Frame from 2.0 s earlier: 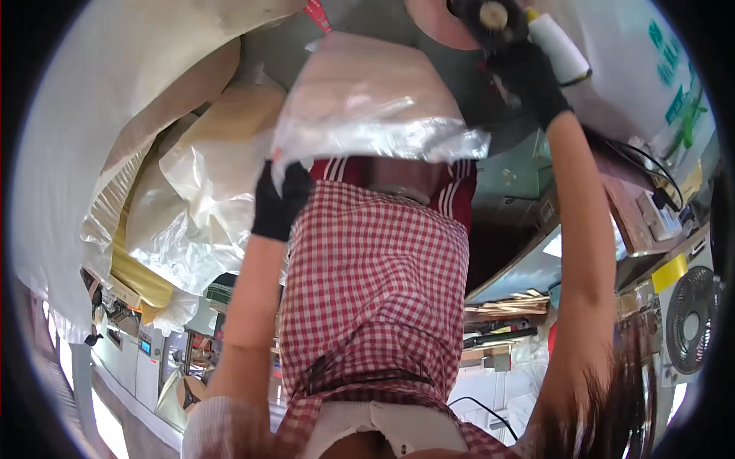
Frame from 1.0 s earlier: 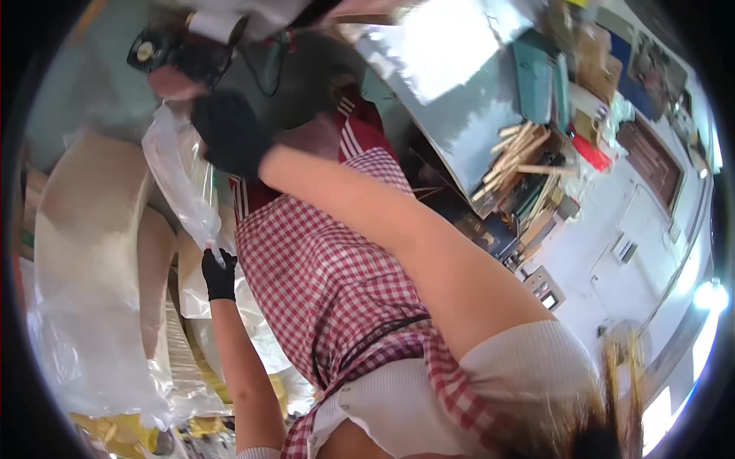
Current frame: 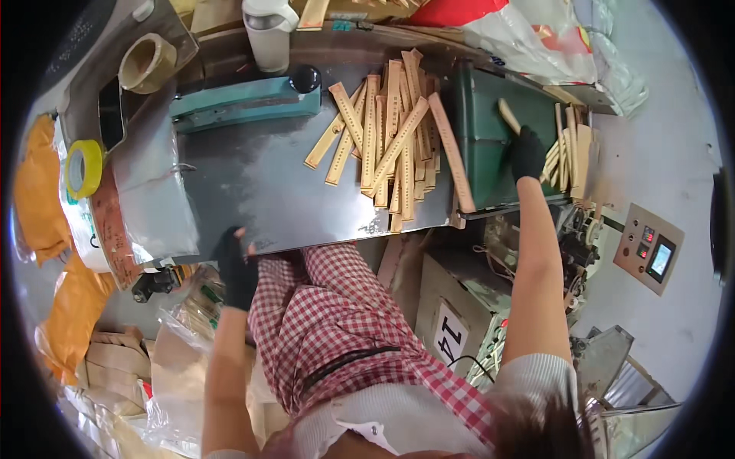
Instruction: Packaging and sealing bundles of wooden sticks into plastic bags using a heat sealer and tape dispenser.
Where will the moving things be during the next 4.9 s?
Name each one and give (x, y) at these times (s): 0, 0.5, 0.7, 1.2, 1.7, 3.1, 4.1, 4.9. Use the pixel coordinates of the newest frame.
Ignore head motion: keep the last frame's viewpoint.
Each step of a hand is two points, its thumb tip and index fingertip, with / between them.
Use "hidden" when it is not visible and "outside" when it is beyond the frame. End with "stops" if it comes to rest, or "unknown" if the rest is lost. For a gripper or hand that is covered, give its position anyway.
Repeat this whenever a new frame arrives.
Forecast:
bundle of paper-sleeved wooden sticks: (388, 138) (393, 138) (373, 159) (314, 252) (289, 214) (269, 186) (273, 204) (261, 216)
left hand: (252, 248)/(241, 229) (409, 138)/(369, 100) (387, 156)/(370, 128) (313, 266)/(302, 242) (285, 216)/(266, 183) (246, 172)/(220, 157) (276, 186)/(265, 160) (292, 267)/(216, 187)
right hand: (517, 137)/(522, 126) (396, 128)/(405, 121) (374, 159)/(384, 146) (310, 274)/(318, 245) (287, 224)/(301, 190) (351, 177)/(366, 154) (268, 209)/(270, 184) (268, 244)/(270, 165)

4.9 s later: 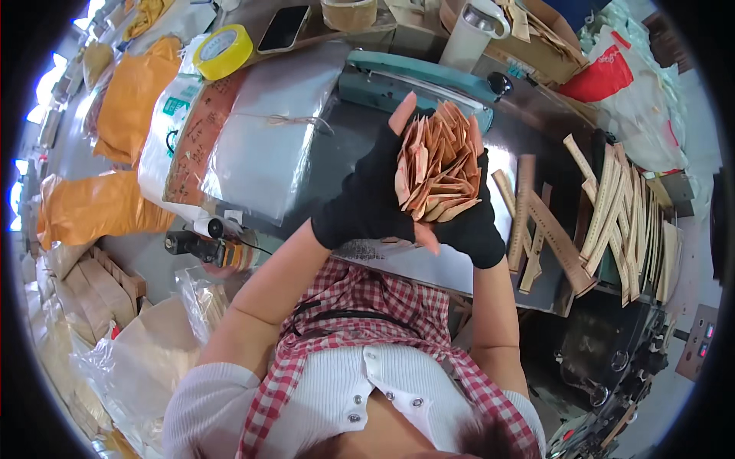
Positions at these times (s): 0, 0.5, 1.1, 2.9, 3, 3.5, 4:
bundle of paper-sleeved wooden sticks: (439, 166) (381, 276) (386, 277) (392, 268) (386, 265) (352, 179) (337, 172)
small clear plastic bag: hidden hidden (271, 164) (380, 234) (381, 238) (353, 163) (341, 157)
small clear plastic bag: hidden hidden hidden (445, 250) (445, 250) (445, 250) (420, 258)
left hand: (442, 250)/(417, 98) (400, 223)/(428, 190) (259, 185)/(255, 174) (377, 312)/(391, 306) (372, 299)/(379, 294) (337, 237)/(339, 223) (379, 245)/(379, 236)
right hand: (409, 222)/(475, 116) (381, 221)/(370, 190) (394, 206)/(381, 198) (396, 293)/(400, 267) (386, 296)/(392, 275) (444, 259)/(450, 234) (433, 301)/(445, 285)

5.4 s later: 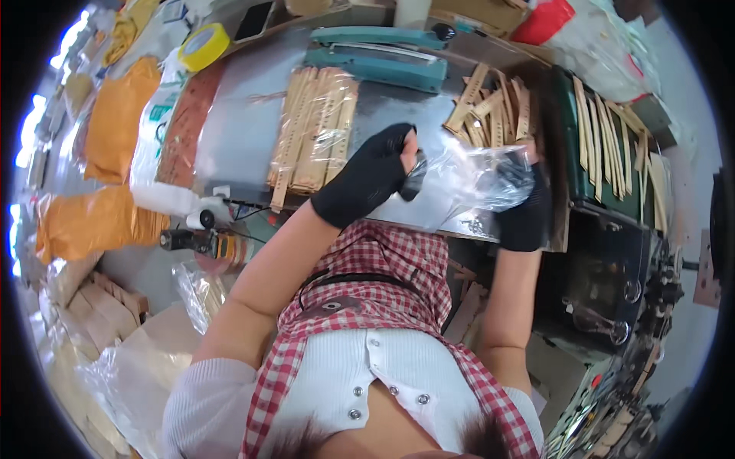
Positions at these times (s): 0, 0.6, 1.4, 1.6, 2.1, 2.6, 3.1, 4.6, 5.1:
bundle of paper-sleeved wooden sticks: (312, 132) (312, 132) (326, 142) (334, 138) (362, 141) (347, 125) stops
bundle of paper-sleeved wooden sticks: (494, 109) (494, 109) (494, 109) (494, 109) (494, 109) (494, 109) (494, 109) (494, 109) (506, 137)
small clear plastic bag: (316, 120) (316, 120) (328, 144) (335, 142) (363, 146) (348, 127) stops
small clear plastic bag: (469, 178) (444, 128) stops
left hand: (413, 153)/(402, 153) (264, 181)/(260, 158) (269, 179)/(268, 175) (286, 224)/(288, 215) (395, 137)/(393, 72) (433, 134)/(437, 110) (453, 75)/(460, 66) (368, 162)/(368, 133) (473, 122)/(454, 106)
right hand: (527, 148)/(515, 154) (395, 178)/(397, 163) (371, 188)/(381, 178) (511, 124)/(527, 117) (576, 154)/(580, 156) (535, 203)/(547, 197) (580, 147)/(582, 144) (472, 199)/(482, 174) (539, 154)/(548, 144)

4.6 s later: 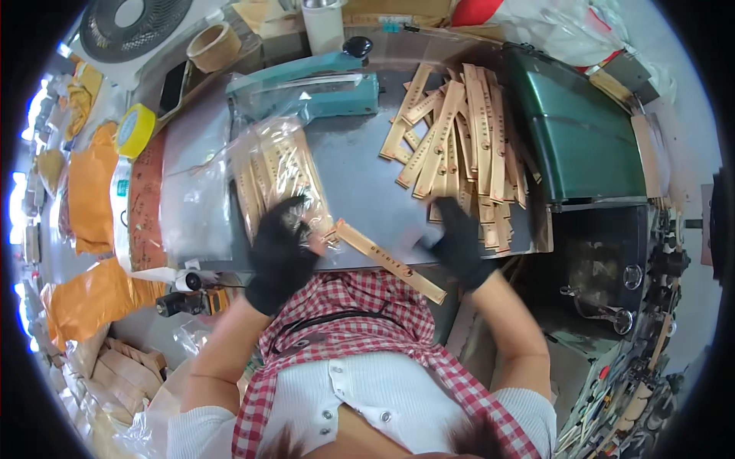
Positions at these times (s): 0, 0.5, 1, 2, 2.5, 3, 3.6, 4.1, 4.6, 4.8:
bundle of paper-sleeved wooden sticks: (462, 138) (448, 145) (461, 156) (385, 227) (420, 180) (390, 202) (399, 152) (405, 154) (396, 151) (398, 151)
long strip of joined paper sleeves: hidden hidden hidden hidden hidden (590, 85) (590, 85) (607, 65) (626, 219) (535, 346)
left hand: (300, 224)/(289, 198) (417, 133)/(394, 118) (412, 143)/(396, 138) (405, 200)/(391, 170) (398, 232)/(370, 111) (388, 228)/(378, 167) (423, 128)/(380, 95) (411, 140)/(374, 100) (407, 132)/(365, 92) (410, 130)/(371, 92)
right hand: (424, 227)/(428, 199) (498, 149)/(508, 134) (480, 128)/(506, 118) (402, 222)/(392, 199) (400, 224)/(432, 125) (360, 239)/(415, 162) (395, 135)/(413, 124) (577, 76)/(576, 67) (697, 189)/(691, 171) (551, 302)/(551, 288)

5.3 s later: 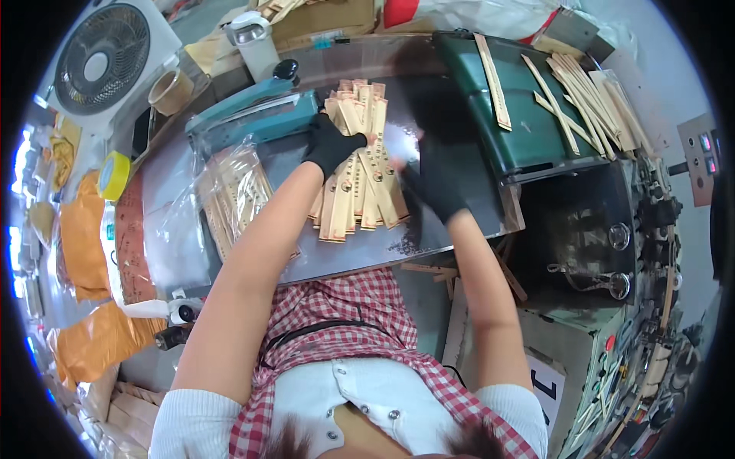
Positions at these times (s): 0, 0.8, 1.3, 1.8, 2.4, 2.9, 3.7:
bundle of paper-sleeved wooden sticks: (358, 161) (326, 192) (294, 169) (289, 297) (313, 299) (340, 297) (320, 297)
small clear plastic bag: (189, 207) (189, 207) (189, 207) (189, 207) (196, 203) (230, 196) (246, 198)
left hand: (366, 137)/(327, 106) (327, 219)/(299, 148) (316, 207)/(292, 142) (277, 279)/(321, 227) (161, 228)/(134, 231) (251, 209)/(257, 197) (231, 219)/(236, 214)
right hand: (395, 164)/(416, 141) (362, 212)/(350, 164) (288, 217)/(325, 128) (289, 247)/(275, 199) (316, 229)/(291, 218) (374, 226)/(346, 213) (322, 218)/(300, 213)

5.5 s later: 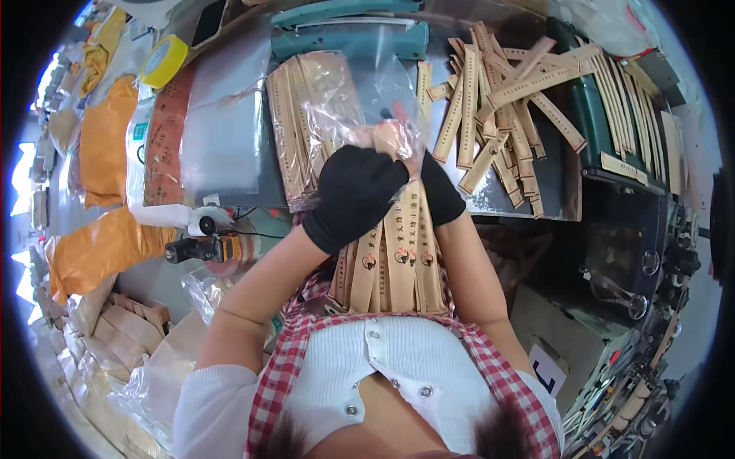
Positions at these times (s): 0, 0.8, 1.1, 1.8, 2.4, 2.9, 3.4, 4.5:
bundle of paper-sleeved wooden sticks: (390, 224) (318, 131) (315, 126) (330, 121) (377, 194) (375, 153) (326, 166) (345, 106)
small clear plastic bag: (373, 103) (300, 112) (277, 114) (300, 120) (344, 228) (341, 212) (285, 134) (327, 84)
single paper-sleeved wooden stick: (424, 98) (424, 98) (399, 115) hidden hidden hidden hidden hidden
teal heat sealer: (348, 31) (348, 31) (348, 31) (348, 31) (348, 31) (348, 31) (348, 31) (331, 19)
left hand: (402, 171)/(406, 165) (270, 159)/(270, 157) (320, 147)/(310, 137) (306, 167)/(299, 157) (303, 210)/(283, 209) (299, 80)/(308, 101) (321, 165)/(319, 128) (300, 170)/(293, 156)
right hand: (402, 120)/(372, 107) (388, 154)/(398, 145) (415, 136)/(425, 128) (383, 150)/(384, 120) (514, 180)/(527, 154) (435, 138)/(431, 41) (341, 3)/outside (401, 23)/(429, 5)

